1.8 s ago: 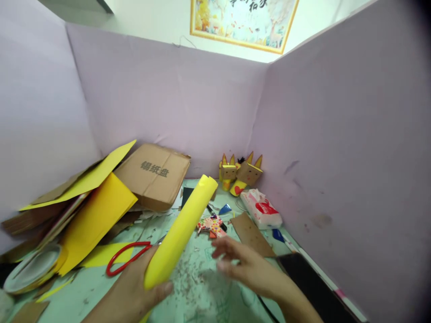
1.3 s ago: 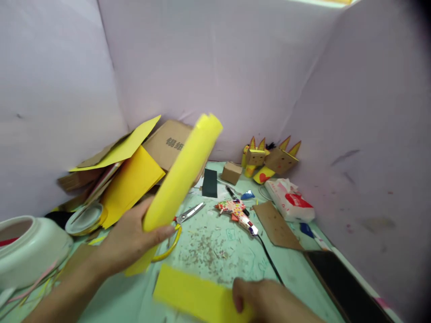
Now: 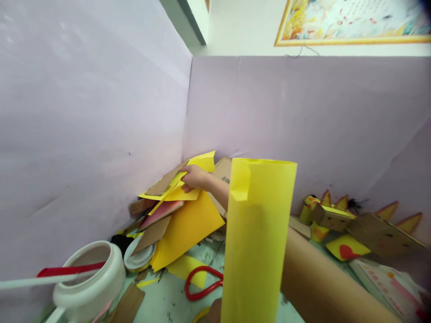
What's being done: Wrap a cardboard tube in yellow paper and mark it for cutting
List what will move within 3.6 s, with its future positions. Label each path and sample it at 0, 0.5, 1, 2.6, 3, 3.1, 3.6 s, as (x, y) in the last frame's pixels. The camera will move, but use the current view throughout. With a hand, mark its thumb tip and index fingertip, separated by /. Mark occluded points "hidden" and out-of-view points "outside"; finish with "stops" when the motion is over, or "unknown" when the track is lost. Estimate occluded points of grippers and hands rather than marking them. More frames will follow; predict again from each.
scissors with red and yellow handles: (209, 287) (209, 287) (209, 287) (220, 282) (219, 300) (218, 298) outside

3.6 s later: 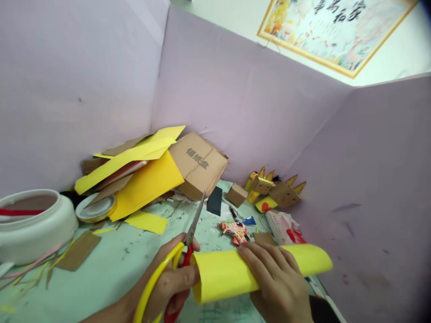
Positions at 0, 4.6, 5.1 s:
yellow paper-wrapped cardboard tube: (259, 267) (245, 265) (244, 266)
scissors with red and yellow handles: (183, 251) hidden (195, 256)
right hand: (258, 265)/(238, 250) (231, 271)/(224, 243) (231, 265)/(227, 241)

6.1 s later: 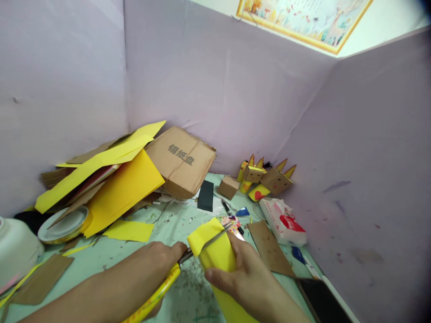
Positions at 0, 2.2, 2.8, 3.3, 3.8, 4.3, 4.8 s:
yellow paper-wrapped cardboard tube: (221, 274) (250, 275) (329, 291) (277, 233) (290, 225) (288, 231) (278, 248)
scissors with red and yellow handles: (179, 264) (163, 285) (164, 282) (156, 232) (176, 229) (203, 226) (194, 222)
left hand: (161, 293)/(179, 272) (163, 240)/(165, 225) (145, 299)/(164, 269) (172, 237)/(167, 232) unknown
right hand: (208, 273)/(206, 251) (266, 274)/(229, 248) (354, 272)/(328, 216) (273, 248)/(267, 221) (280, 247)/(267, 215) (293, 265)/(269, 224) (268, 256)/(241, 207)

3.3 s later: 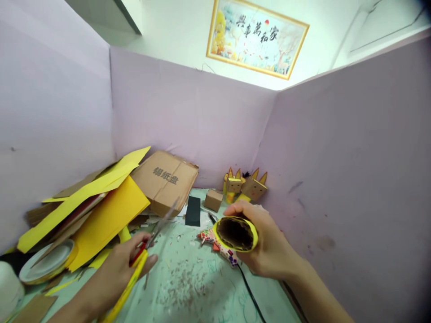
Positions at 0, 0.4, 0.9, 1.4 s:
yellow paper-wrapped cardboard tube: (236, 231) (245, 224) (241, 228) (236, 243)
scissors with red and yellow handles: (143, 251) (161, 245) (182, 237) (176, 236)
right hand: (236, 245)/(226, 223) (239, 242)/(229, 219) (246, 254)/(228, 225) (229, 251)/(211, 215)

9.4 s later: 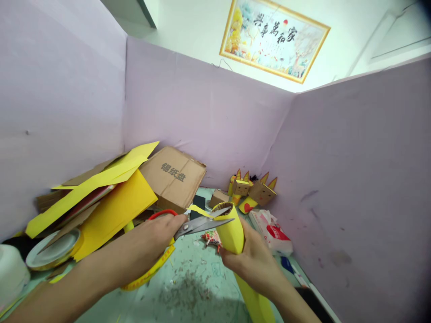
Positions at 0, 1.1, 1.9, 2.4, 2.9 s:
yellow paper-wrapped cardboard tube: (244, 265) (239, 253) (233, 234) (230, 236) (241, 266)
right hand: (226, 250)/(222, 236) (227, 246)/(223, 227) (228, 237)/(231, 219) (226, 239)/(229, 219) (218, 258)/(221, 242)

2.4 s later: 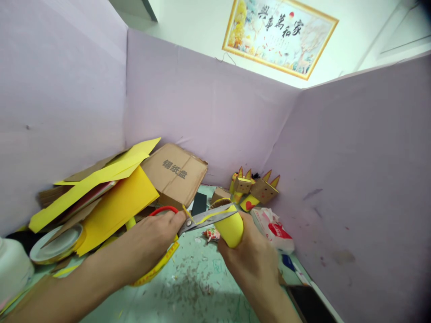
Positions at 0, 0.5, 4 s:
yellow paper-wrapped cardboard tube: (232, 233) (244, 264) (230, 236)
left hand: (164, 234)/(177, 238) (168, 235)/(185, 231) unknown
right hand: (228, 237)/(231, 217) (220, 256)/(223, 240) (224, 238)/(226, 221)

